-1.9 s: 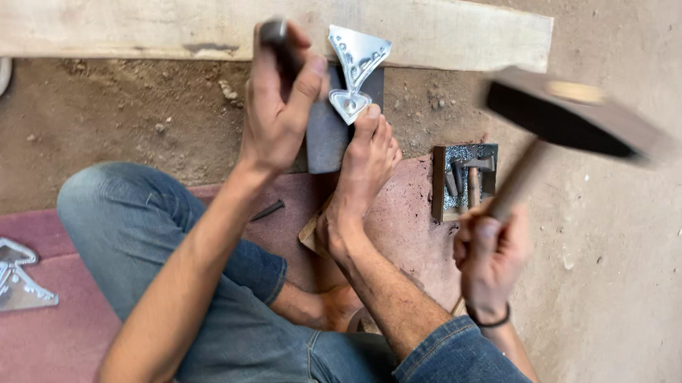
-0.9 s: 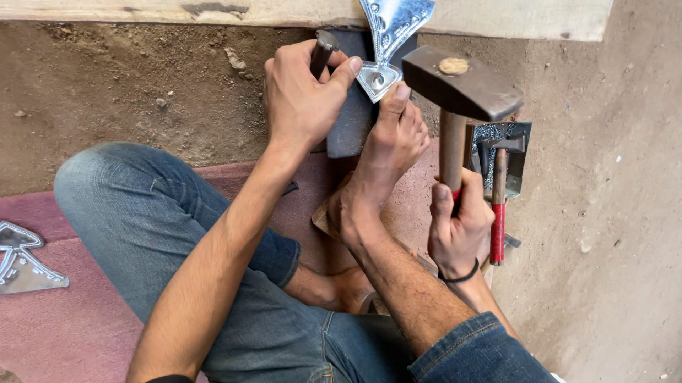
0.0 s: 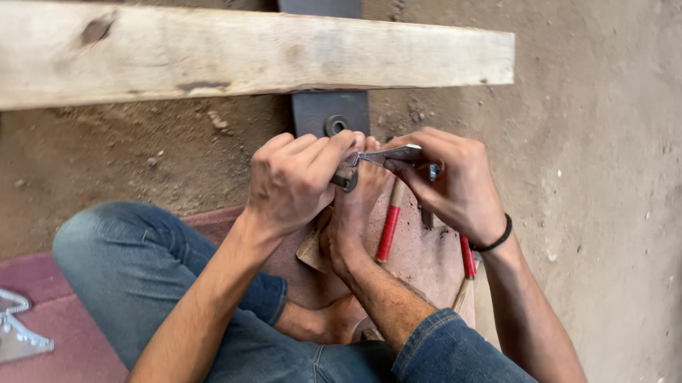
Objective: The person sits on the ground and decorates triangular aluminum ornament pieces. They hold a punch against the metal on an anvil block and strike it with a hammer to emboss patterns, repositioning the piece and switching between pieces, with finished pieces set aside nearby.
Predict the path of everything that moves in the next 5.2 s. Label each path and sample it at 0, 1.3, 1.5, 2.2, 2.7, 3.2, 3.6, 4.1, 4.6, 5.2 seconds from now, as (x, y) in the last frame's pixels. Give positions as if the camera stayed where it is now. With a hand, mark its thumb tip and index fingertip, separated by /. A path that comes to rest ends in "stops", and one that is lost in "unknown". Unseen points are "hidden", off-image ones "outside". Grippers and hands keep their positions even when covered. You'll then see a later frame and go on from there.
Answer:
large hammer with red-wrapped wooden handle: (395, 204) (395, 204) (395, 204) (395, 204) (395, 204) (395, 204) (395, 204) (395, 204) (616, 212) (425, 174)
dark steel punch: (343, 178) (307, 114) (308, 118) (310, 121) (315, 114) (245, 101) (326, 107) (337, 109) (351, 113) (352, 117)
embossed spade-tipped aluminum ornament: (384, 155) (348, 94) (343, 99) (341, 108) (345, 108) (338, 117) (341, 118) (342, 106) stops
left hand: (355, 150)/(347, 130) (334, 113)/(315, 111) (322, 120)/(306, 122) (317, 121)/(309, 119) (322, 118)/(314, 111) (293, 95)/(297, 113) (331, 112)/(332, 100) (342, 119)/(342, 94) (345, 128)/(352, 97) (347, 126)/(356, 99)
right hand: (400, 166)/(403, 142) (366, 122)/(361, 105) (356, 124)/(355, 111) (351, 130)/(352, 119) (360, 120)/(361, 111) (352, 131)/(354, 122) (350, 131)/(352, 121) (389, 193)/(416, 172) (519, 229)/(540, 189) (450, 231)/(467, 188)

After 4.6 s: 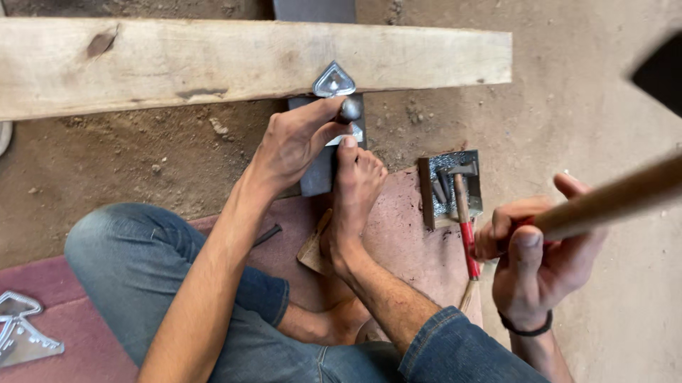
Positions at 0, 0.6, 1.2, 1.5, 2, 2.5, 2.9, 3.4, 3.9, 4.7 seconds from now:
large hammer with red-wrapped wooden handle: (607, 202) (421, 171) (439, 169) (487, 160) (512, 157) (594, 188) (571, 166) (635, 272) (624, 265) (619, 266)
dark steel punch: (347, 115) (349, 119) (320, 93) (344, 106) (340, 105) (345, 107) (344, 109) (347, 105) (351, 111) (341, 103)
left hand: (343, 129)/(348, 99) (345, 128)/(352, 101) (330, 106)/(324, 69) (338, 121)/(341, 86) (337, 116)/(344, 83) (343, 120)/(348, 87) (342, 120)/(349, 89) (344, 121)/(350, 93) (340, 124)/(351, 94) (337, 117)/(350, 87)
right hand: (514, 224)/(535, 183) (448, 228)/(462, 185) (446, 227)/(464, 180) (495, 237)/(521, 188) (504, 230)/(542, 170) (525, 241)/(575, 186) (516, 249)/(544, 188) (564, 271)/(597, 211) (566, 241)/(521, 253) (550, 278)/(518, 252)

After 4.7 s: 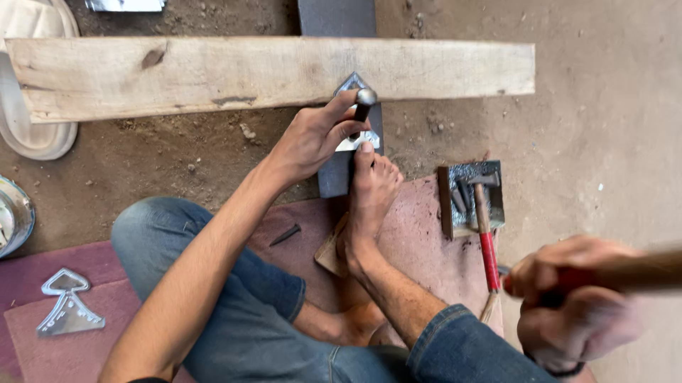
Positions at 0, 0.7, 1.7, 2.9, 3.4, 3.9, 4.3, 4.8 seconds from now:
large hammer with red-wrapped wooden handle: (634, 274) (447, 165) (666, 239) (617, 233) (619, 267) (523, 189) (547, 210) (445, 174)
dark steel punch: (361, 112) (371, 122) (363, 108) (363, 107) (369, 108) (375, 122) stops
left hand: (357, 125)/(370, 97) (356, 130)/(370, 101) (360, 121)/(365, 91) (360, 125)/(370, 93) (363, 124)/(371, 97) (364, 132)/(374, 109) (364, 134)/(374, 111) (364, 131)/(375, 105)
right hand: (563, 285)/(532, 258) (483, 229)/(475, 230) (545, 229)/(508, 229) (541, 242)/(515, 236) (582, 258)/(529, 254) (478, 218)/(472, 223) (497, 239)/(485, 235) (477, 235)/(467, 239)

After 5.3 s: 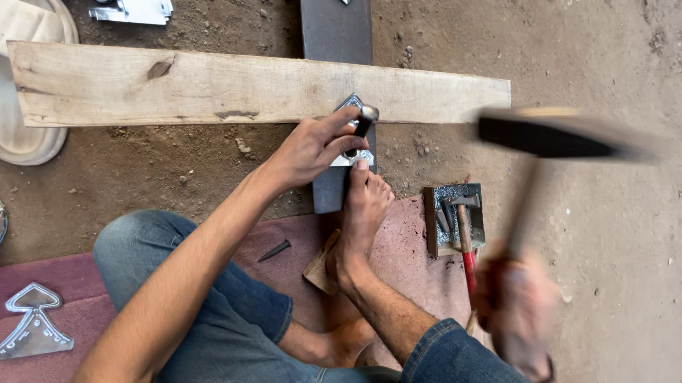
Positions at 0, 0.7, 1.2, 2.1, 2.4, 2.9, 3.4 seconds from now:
large hammer with red-wrapped wooden handle: (524, 202) (433, 200) (408, 199) (383, 193) (386, 191) (389, 204) (417, 209)
dark steel punch: (362, 128) (372, 148) (319, 137) (328, 122) (326, 121) (333, 135) (336, 135)
left hand: (359, 143)/(367, 117) (359, 153)/(376, 131) (339, 139)/(321, 144) (336, 143)/(314, 143) (334, 142)/(313, 141) (336, 142)/(321, 144) (333, 145)/(326, 143)
right hand: (521, 262)/(486, 268) (476, 256)/(462, 253) (414, 238)/(414, 238) (396, 229)/(400, 230) (397, 230)/(401, 233) (394, 238)/(397, 238) (382, 193)/(376, 213)

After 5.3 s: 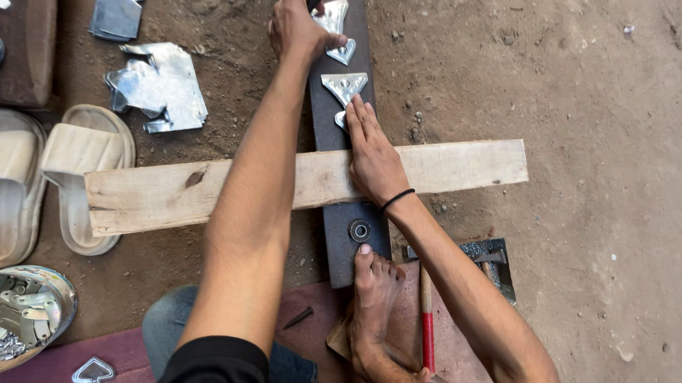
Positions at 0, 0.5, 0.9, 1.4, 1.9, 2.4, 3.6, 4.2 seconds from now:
dark steel punch: (313, 4) (316, 139) (318, 231) (320, 330) (177, 375) outside (266, 277) (291, 255)
embossed spade-tipped aluminum ornament: (344, 96) (345, 88) (346, 89) (347, 116) stops
embossed spade-tipped aluminum ornament: (93, 372) (93, 372) (93, 372) (93, 372) (93, 372) outside (322, 275) (335, 240)
left hand: (354, 36)/outside (360, 44)/(331, 18) unknown
right hand: (362, 145)/(349, 97) (361, 139)/(349, 88) (368, 141)/(358, 86) (387, 254)/(395, 233) (368, 262)/(373, 254) (373, 263)/(370, 256) (338, 273)/(337, 263) (358, 254)/(358, 246)

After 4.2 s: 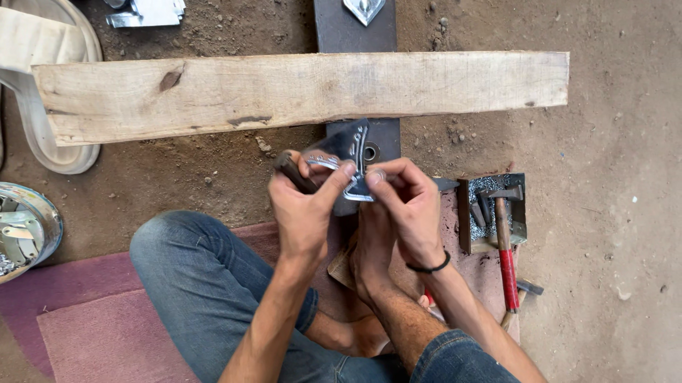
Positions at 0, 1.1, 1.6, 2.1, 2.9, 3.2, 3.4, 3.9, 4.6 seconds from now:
large hammer with red-wrapped wooden handle: (433, 266) (433, 266) (433, 266) (433, 266) (433, 266) (433, 266) (433, 266) (433, 266) (439, 232)
dark steel punch: (295, 173) (323, 140) (324, 144) (319, 147) (316, 150) (299, 147) (327, 121) (380, 149) (366, 133)
embossed spade-tipped aluminum ornament: (347, 160) (370, 128) (371, 128) (369, 127) (369, 131) (370, 130) (369, 130) (370, 133) (372, 121)
left hand: (348, 166)/(311, 175) (350, 146)/(328, 155) (350, 148)/(331, 148) (352, 144)/(329, 155) (349, 148)/(325, 162) (344, 137)/(320, 145) (321, 132)/(325, 117) (365, 159)/(374, 138) (367, 142)/(373, 117)
right hand: (373, 176)/(374, 168) (382, 148)/(382, 139) (382, 151)/(383, 146) (387, 149)/(386, 141) (384, 150)/(383, 144) (384, 150)/(383, 144) (383, 151)/(383, 145) (388, 156)/(388, 147) (443, 251)/(438, 248)

